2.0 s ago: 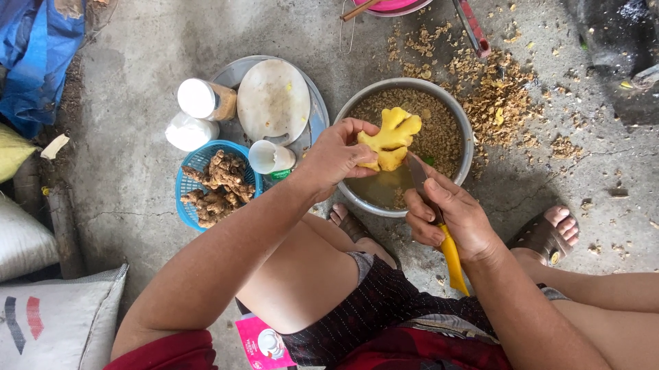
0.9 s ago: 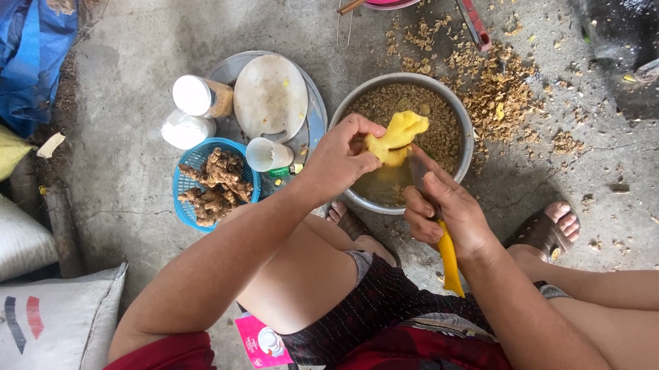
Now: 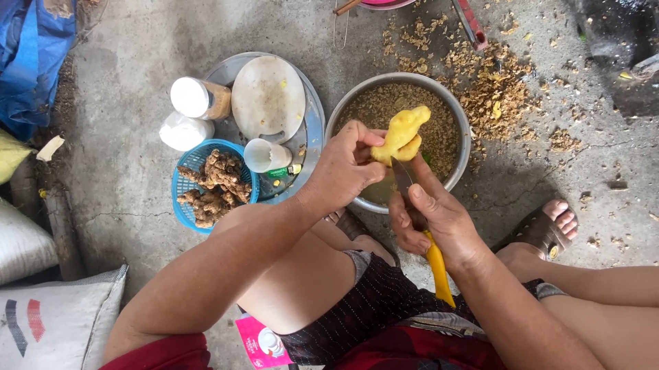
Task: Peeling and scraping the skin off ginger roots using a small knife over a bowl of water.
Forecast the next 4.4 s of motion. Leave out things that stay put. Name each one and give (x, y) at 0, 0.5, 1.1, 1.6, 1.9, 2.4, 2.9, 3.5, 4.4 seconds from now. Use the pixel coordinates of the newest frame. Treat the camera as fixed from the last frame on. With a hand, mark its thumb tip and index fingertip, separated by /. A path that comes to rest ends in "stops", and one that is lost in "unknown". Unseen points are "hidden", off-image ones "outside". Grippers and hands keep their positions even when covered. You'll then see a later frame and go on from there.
peeled yellow ginger root: (402, 135) (402, 138) (377, 141) (355, 153) (363, 158) (367, 153) (360, 153) (366, 162) (364, 166)
yellow-handled knife: (424, 230) (424, 232) (422, 227) (418, 196) (423, 197) (428, 198) (409, 199) (417, 196) (420, 194)
left hand: (387, 170)/(381, 144) (388, 172)/(380, 146) (371, 154)/(363, 125) (359, 160)/(352, 133) (367, 167)/(359, 143) (369, 163)/(362, 143) (362, 159)/(348, 142) (363, 168)/(356, 154) (363, 170)/(353, 154)
right hand: (412, 183)/(401, 143) (413, 183)/(401, 145) (408, 184)/(398, 143) (394, 177)/(390, 161) (398, 183)/(402, 164) (399, 176)/(405, 163) (382, 176)/(384, 149) (389, 172)/(382, 151) (393, 171)/(382, 157)

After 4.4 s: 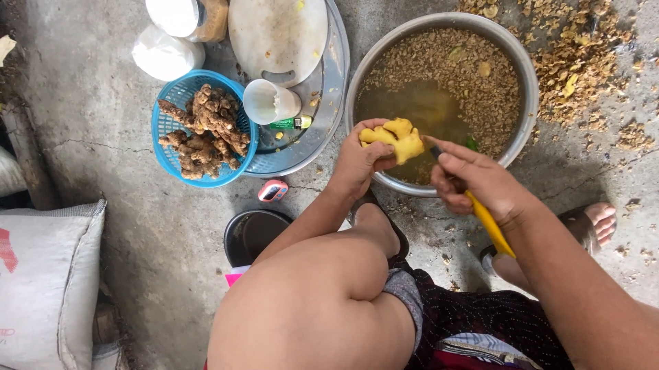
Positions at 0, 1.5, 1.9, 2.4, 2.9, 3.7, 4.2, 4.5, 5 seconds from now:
left hand: (393, 146)/(383, 121) (388, 151)/(383, 124) (391, 154)/(384, 122) (401, 155)/(394, 116) (402, 159)/(390, 124) (402, 161)/(391, 124) (400, 156)/(385, 126) (402, 150)/(385, 122) (404, 147)/(387, 125)
right hand: (441, 161)/(426, 137) (435, 169)/(418, 142) (440, 167)/(422, 148) (436, 164)/(419, 133) (440, 161)/(420, 137) (445, 168)/(419, 142) (447, 164)/(427, 136) (432, 172)/(418, 136) (432, 176)/(419, 140)

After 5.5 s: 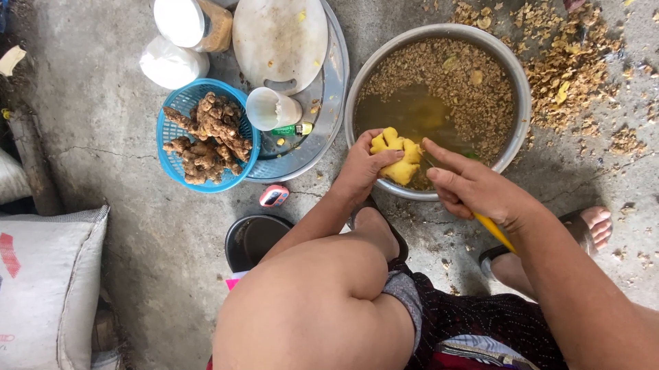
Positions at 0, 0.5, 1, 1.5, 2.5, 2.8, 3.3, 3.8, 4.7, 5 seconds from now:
peeled yellow ginger root: (396, 154) (395, 153) (388, 144) (391, 145) (388, 143) (386, 140) (385, 139) (387, 141) stops
yellow-handled knife: (468, 207) (469, 199) (454, 207) (459, 205) (462, 201) (452, 205) (450, 202) (455, 201) (453, 199) (447, 209)
left hand: (404, 154)/(389, 134) (403, 156)/(384, 129) (391, 139)/(376, 126) (390, 140)/(379, 127) (391, 138)/(365, 130) (388, 139)/(364, 129) (388, 139)/(362, 127) (388, 139)/(374, 120) (389, 139)/(378, 119) (390, 140)/(378, 126)
right hand: (433, 174)/(421, 148) (439, 166)/(420, 143) (425, 177)/(410, 145) (432, 168)/(414, 143) (433, 161)/(416, 144) (426, 168)/(414, 141) (426, 167)/(414, 137) (431, 165)/(417, 137) (431, 161)/(420, 137) (417, 170)/(413, 141)

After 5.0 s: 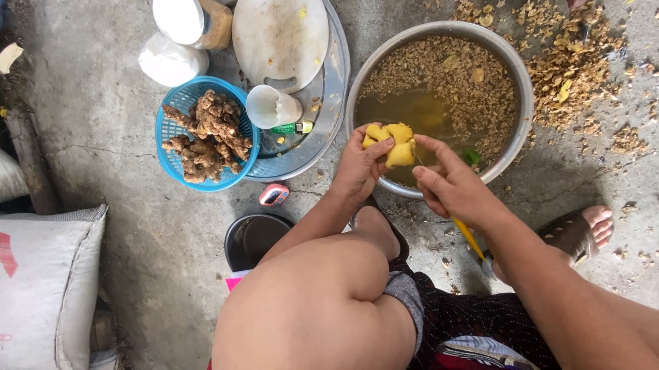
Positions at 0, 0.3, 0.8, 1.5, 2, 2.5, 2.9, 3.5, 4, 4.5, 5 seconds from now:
peeled yellow ginger root: (390, 142) (391, 145) (392, 145) (378, 148) (375, 147) (388, 150) (393, 161) (399, 169) stops
yellow-handled knife: (449, 208) (452, 199) (451, 202) (444, 194) (445, 206) (418, 214) (423, 211) (435, 205) stops
left hand: (391, 138)/(378, 124) (392, 140)/(382, 130) (391, 141)/(382, 130) (363, 125)/(394, 126) (360, 124)/(396, 132) (377, 128)/(406, 144) (392, 136)/(405, 162) (401, 143)/(410, 171) (402, 144)/(411, 173) (399, 144)/(409, 172) (397, 143)/(414, 170)
right hand: (418, 168)/(414, 139) (410, 173)/(417, 141) (415, 171)/(417, 142) (412, 169)/(417, 158) (413, 159)/(423, 119) (381, 191)/(381, 152) (392, 199)/(390, 151) (402, 197)/(390, 156) (400, 197)/(390, 159) (404, 204)/(394, 159) (405, 194)/(389, 158)

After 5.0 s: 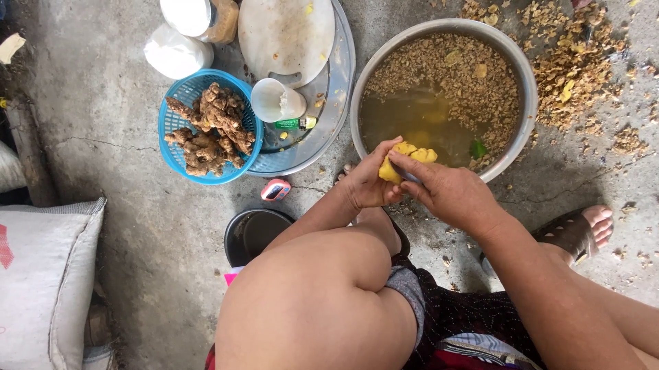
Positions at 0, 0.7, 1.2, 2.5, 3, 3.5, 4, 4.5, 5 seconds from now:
peeled yellow ginger root: (405, 160) (386, 141) (376, 137) (379, 142) (375, 142) (375, 142) (373, 142) (377, 143) (379, 146)
yellow-handled knife: (439, 199) (456, 196) (456, 199) (436, 201) (419, 208) (417, 218) (416, 208) (424, 210) (424, 207)
left hand: (399, 136)/(416, 164) (373, 121)/(403, 115) (375, 134)/(372, 104) (374, 130)/(373, 112) (375, 133)/(367, 114) (376, 134)/(361, 118) (376, 133)/(359, 120) (385, 135)/(366, 119) (388, 139)/(371, 123)
right hand: (407, 185)/(392, 149) (428, 165)/(427, 151) (427, 159)/(430, 136) (403, 179)/(405, 140) (389, 191)/(393, 144) (390, 179)/(403, 140) (389, 175)/(399, 139) (390, 180)/(399, 138) (391, 184)/(395, 146)

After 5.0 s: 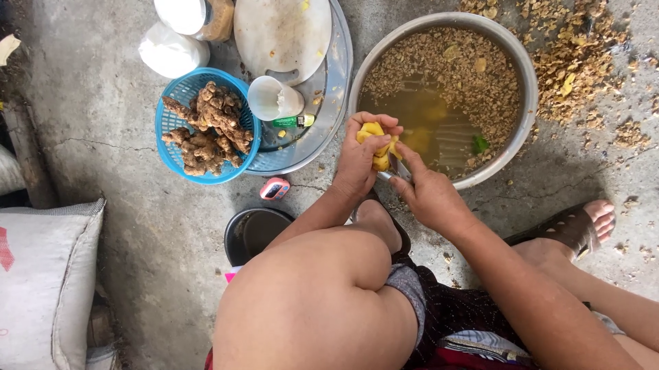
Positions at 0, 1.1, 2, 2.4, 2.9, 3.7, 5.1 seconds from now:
yellow-handled knife: (424, 205) (448, 196) (415, 213) (421, 209) (416, 208) (418, 208) (425, 206)
left hand: (387, 136)/(370, 120) (379, 131)/(367, 117) (370, 117)/(368, 114) (369, 116)/(371, 116) (356, 112)/(370, 122) stops
right hand: (390, 182)/(395, 144) (427, 156)/(435, 133) (385, 185)/(384, 152) (393, 174)/(389, 149) (384, 186)/(385, 149) (384, 184)/(385, 151) (393, 172)/(390, 149)

